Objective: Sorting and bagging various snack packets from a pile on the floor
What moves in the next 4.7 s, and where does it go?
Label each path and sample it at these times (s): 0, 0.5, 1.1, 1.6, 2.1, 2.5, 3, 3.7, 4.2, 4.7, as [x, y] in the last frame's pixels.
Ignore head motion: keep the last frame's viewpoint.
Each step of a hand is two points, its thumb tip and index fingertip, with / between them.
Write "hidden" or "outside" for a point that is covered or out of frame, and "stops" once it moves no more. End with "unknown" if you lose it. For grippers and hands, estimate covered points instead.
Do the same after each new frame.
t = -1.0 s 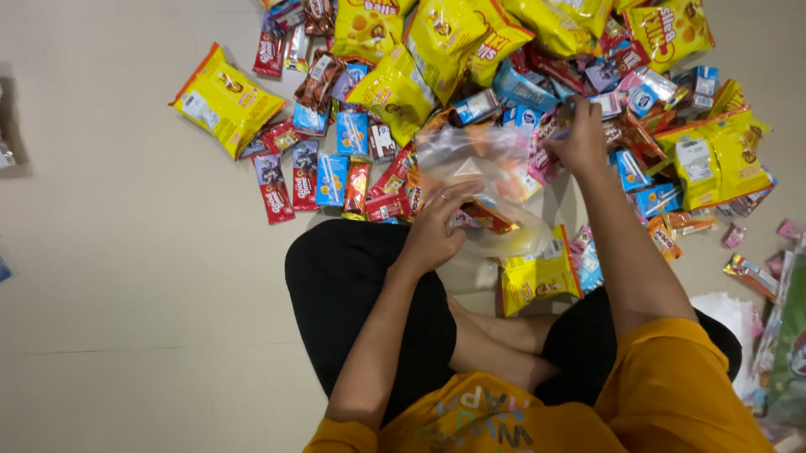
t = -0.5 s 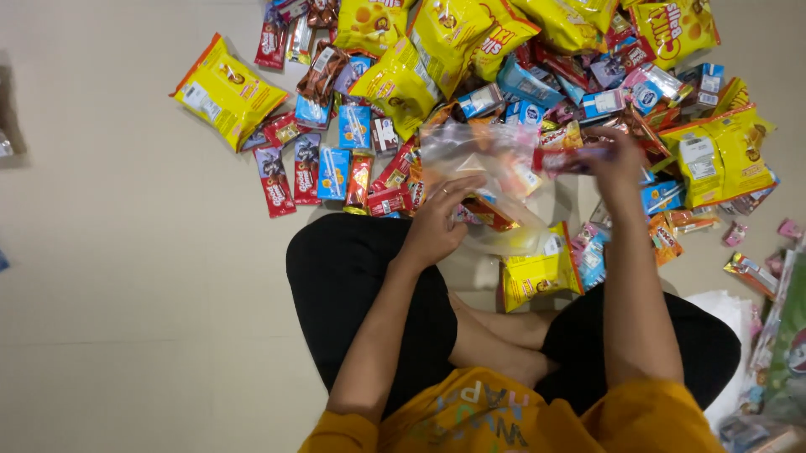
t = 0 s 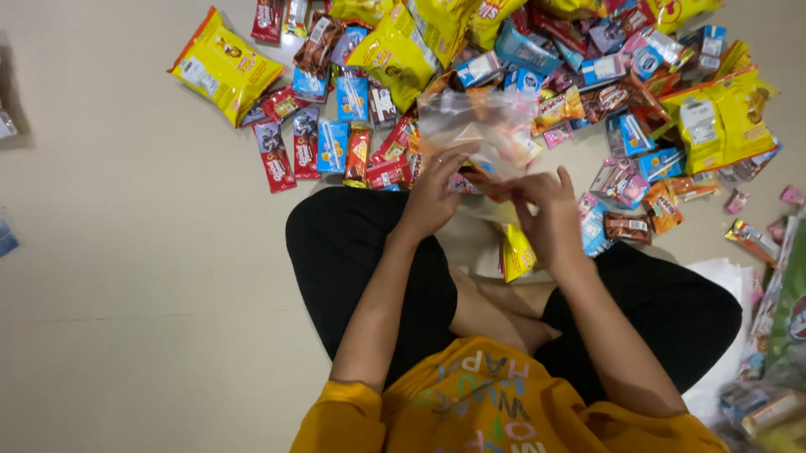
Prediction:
yellow snack bag: [519, 249] [519, 249] [519, 249] [519, 249] [519, 249] [519, 249] [519, 249] [501, 249] [632, 203] [476, 188]
orange-yellow snack packet: [558, 109] [550, 107] [577, 111] [530, 150] [483, 189] [485, 186] [486, 189] [487, 193] [485, 189] hidden
right hand: [512, 194]/[508, 182] [560, 105]/[544, 90] [575, 130]/[597, 109] [487, 188]/[489, 167] [534, 143]/[546, 104] [547, 148]/[549, 139] [485, 202]/[471, 178] [516, 253]/[534, 238] [619, 237]/[664, 208] [500, 197]/[487, 169]

